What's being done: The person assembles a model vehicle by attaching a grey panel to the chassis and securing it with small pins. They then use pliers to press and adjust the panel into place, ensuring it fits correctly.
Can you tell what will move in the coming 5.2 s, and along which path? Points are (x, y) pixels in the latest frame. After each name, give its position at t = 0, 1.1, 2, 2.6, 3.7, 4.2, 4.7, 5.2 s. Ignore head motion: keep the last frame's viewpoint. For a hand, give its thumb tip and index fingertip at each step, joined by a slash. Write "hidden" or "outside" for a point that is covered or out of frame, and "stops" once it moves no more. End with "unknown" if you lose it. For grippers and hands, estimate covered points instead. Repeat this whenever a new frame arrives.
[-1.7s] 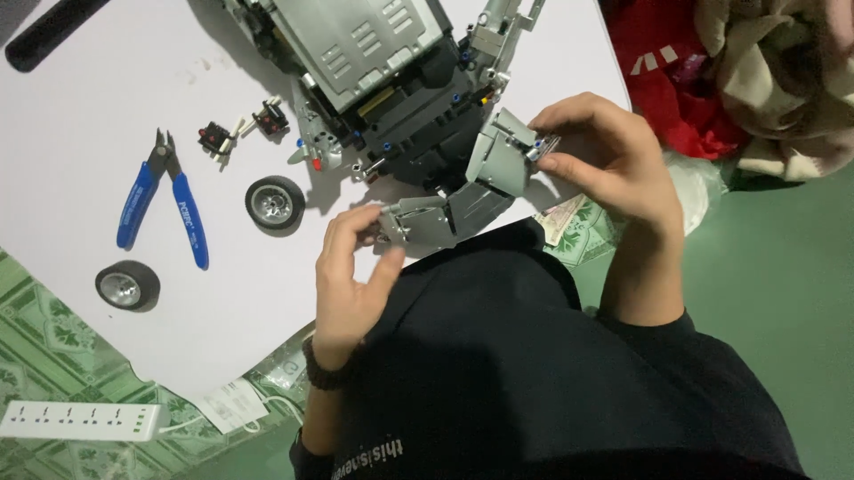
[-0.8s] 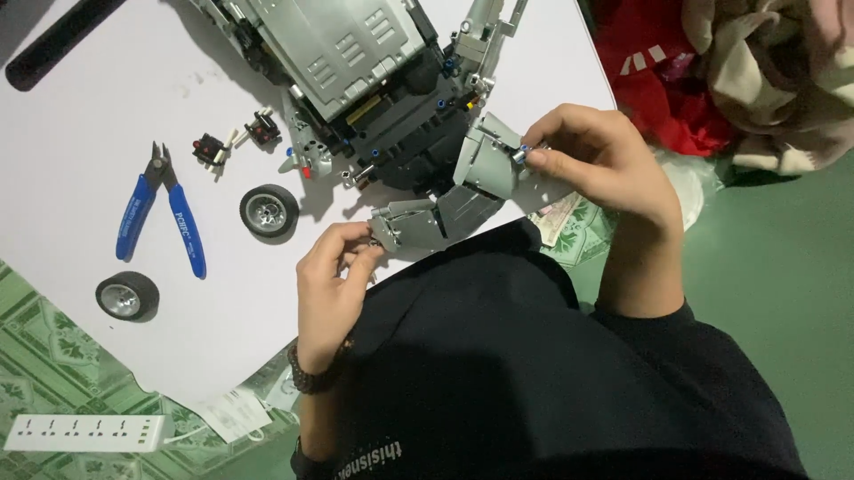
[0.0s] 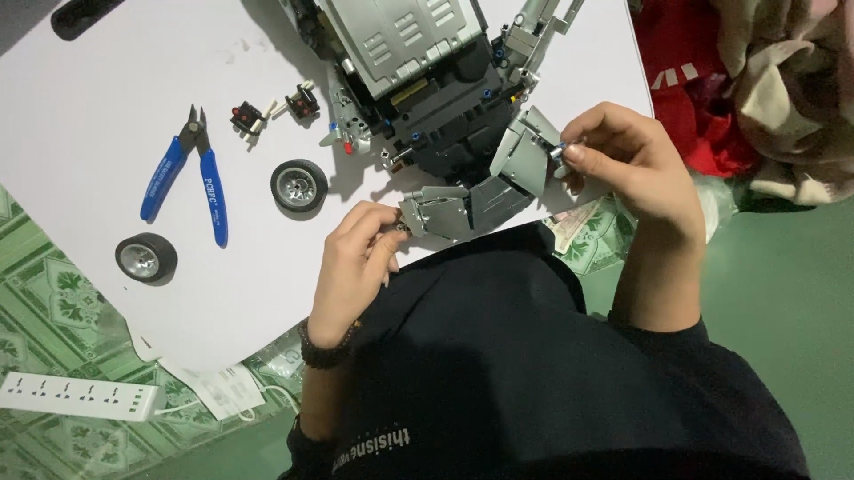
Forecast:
left hand: (398, 226)/(403, 224) (404, 234)/(410, 235) (404, 236)/(406, 238) (411, 243)/(414, 238) (404, 241)/(407, 201) (397, 243)/(407, 199) (402, 239)/(414, 199) (443, 221)/(421, 184)
right hand: (569, 152)/(561, 140) (567, 151)/(562, 134) (562, 151)/(556, 137) (574, 155)/(562, 138) (566, 164)/(556, 127) (566, 164)/(551, 128) (576, 163)/(550, 132) (513, 214)/(507, 141)

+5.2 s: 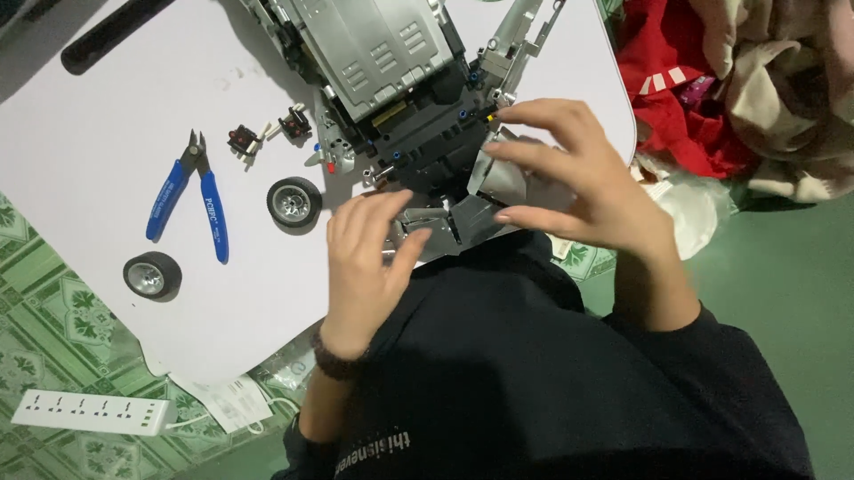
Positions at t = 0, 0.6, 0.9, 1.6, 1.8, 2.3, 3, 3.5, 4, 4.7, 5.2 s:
grey brick-built model car: (419, 117) (420, 122) (419, 120) (419, 123) (419, 121) (422, 118) (433, 125) (420, 119) (419, 202) (405, 305) (376, 299)
left hand: (430, 232)/(407, 197) (433, 206)/(374, 185) (438, 220)/(386, 184) (415, 232)/(392, 186) (418, 243)/(393, 182) (439, 217)/(399, 187) (427, 290)/(400, 207) (448, 333)/(320, 205) (399, 386)/(275, 277) (394, 418)/(261, 319) (373, 402)/(211, 339)
right hand: (498, 222)/(487, 153) (487, 199)/(488, 142) (484, 198)/(485, 137) (484, 203)/(489, 135) (482, 203)/(490, 136) (489, 204)/(501, 116) (570, 185)/(545, 118) (549, 273)/(683, 115) (563, 238)/(602, 281) (483, 441)/(450, 391) (465, 465)/(440, 412)

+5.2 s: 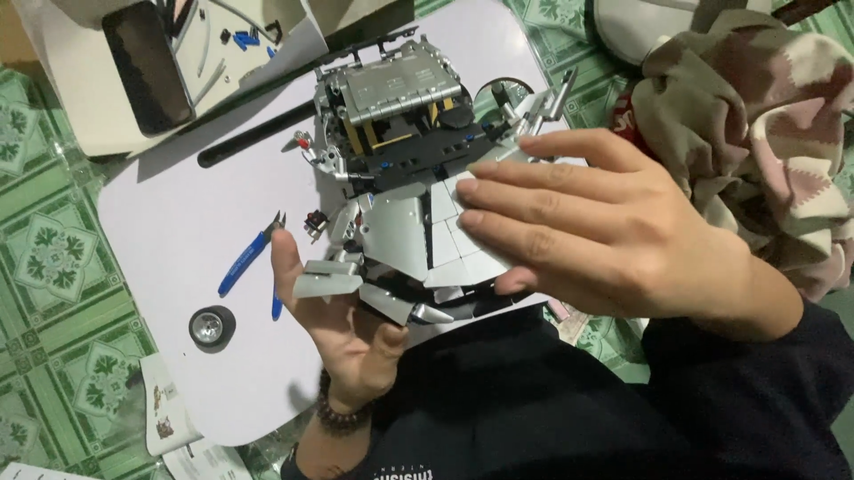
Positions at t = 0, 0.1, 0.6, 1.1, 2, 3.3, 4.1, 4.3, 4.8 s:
left hand: (398, 321)/(279, 246) (403, 325)/(283, 254) (438, 317)/(291, 266) (432, 320)/(293, 250) (437, 308)/(298, 261) (445, 309)/(295, 252) (441, 304)/(314, 245) (442, 306)/(306, 239) (445, 306)/(307, 236)
right hand: (482, 285)/(463, 223) (483, 285)/(460, 222) (476, 256)/(444, 221) (471, 246)/(440, 210) (542, 279)/(445, 220) (505, 311)/(470, 250) (520, 294)/(476, 253) (525, 289)/(473, 246) (521, 302)/(482, 252)

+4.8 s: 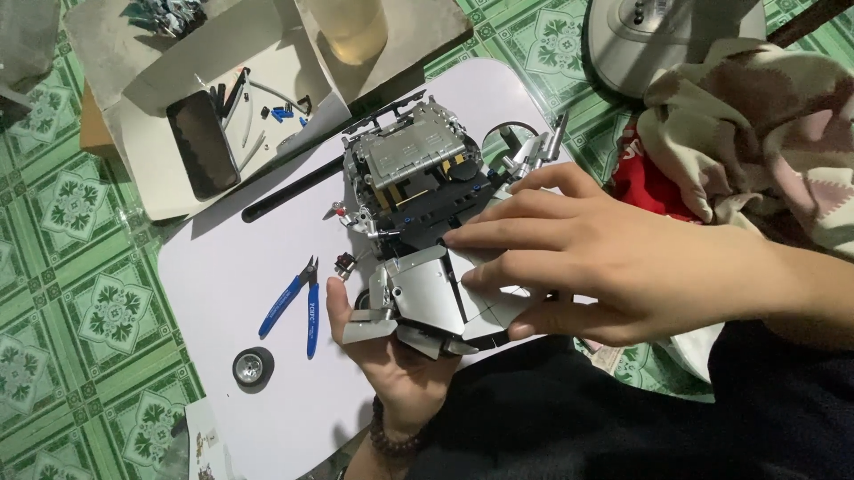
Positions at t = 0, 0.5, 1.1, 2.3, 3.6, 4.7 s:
left hand: (461, 343)/(336, 286) (467, 336)/(337, 291) (465, 331)/(331, 294) (461, 327)/(323, 293) (389, 323)/(344, 306) (440, 293)/(448, 276)
right hand: (524, 331)/(484, 288) (520, 342)/(477, 288) (524, 348)/(471, 281) (520, 341)/(466, 279) (491, 289)/(458, 275) (494, 289)/(457, 272)

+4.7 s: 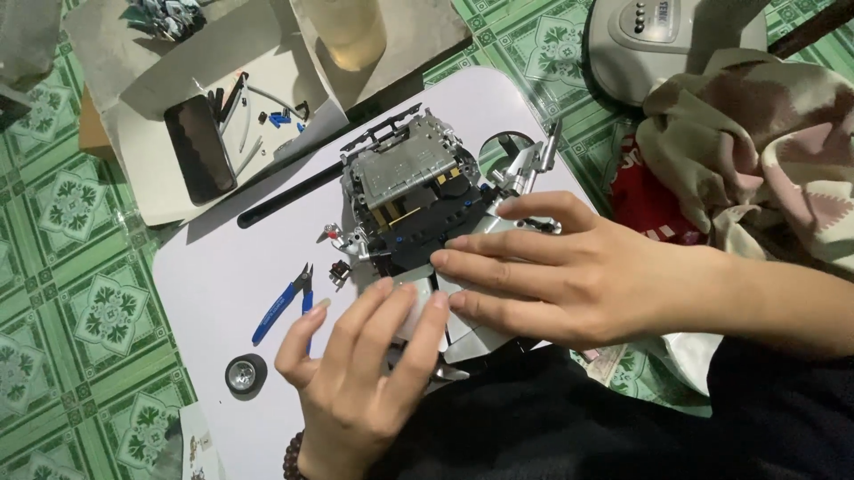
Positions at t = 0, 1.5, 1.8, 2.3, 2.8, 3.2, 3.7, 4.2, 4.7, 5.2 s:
grey brick-built model car: (430, 224) (460, 221) (457, 220) (450, 213) (446, 214) (444, 219) (439, 214) (440, 216) (438, 220) (435, 224)
left hand: (432, 312)/(440, 298) (446, 301)/(449, 285) (445, 303)/(447, 284) (446, 301)/(440, 282) (445, 298)/(438, 279) (443, 292)/(446, 280) (441, 293)/(446, 283) (444, 295)/(452, 287) (454, 313)/(462, 290) (466, 328)/(466, 315)
right hand: (488, 313)/(448, 296) (493, 288)/(478, 263) (493, 296)/(474, 260) (504, 274)/(471, 229) (488, 266)/(471, 236) (477, 275)/(463, 254) (474, 272)/(467, 251) (475, 277)/(465, 258) (482, 292)/(462, 268) (485, 291)/(466, 277)

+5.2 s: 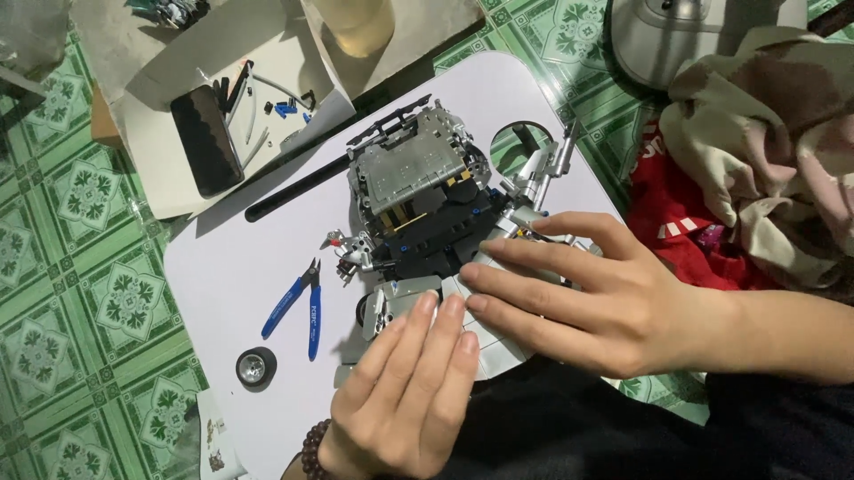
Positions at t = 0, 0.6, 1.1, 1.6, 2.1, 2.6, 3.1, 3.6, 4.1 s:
grey brick-built model car: (438, 237) (422, 242) (416, 247) (427, 246) (415, 241) (412, 240) (423, 230) (451, 225) (457, 220)
blue-handled pliers: (302, 299) (302, 299) (302, 299) (302, 299) (302, 299) (305, 298) (362, 456) (392, 418) (406, 423)
left hand: (471, 347)/(470, 336) (473, 328)/(459, 333) (481, 348)/(458, 376) (435, 359)/(417, 312) outside/(331, 349) (311, 324)/(282, 312) outside/(320, 425) (386, 458)/(357, 375) (416, 454)/(363, 381)
right hand: (491, 309)/(470, 296) (493, 303)/(471, 297) (466, 313)/(445, 303) (470, 305)/(448, 308) (469, 309)/(444, 310) (453, 300)/(431, 297) (450, 299)/(431, 291) (462, 303)/(440, 287) (465, 302)/(447, 285)

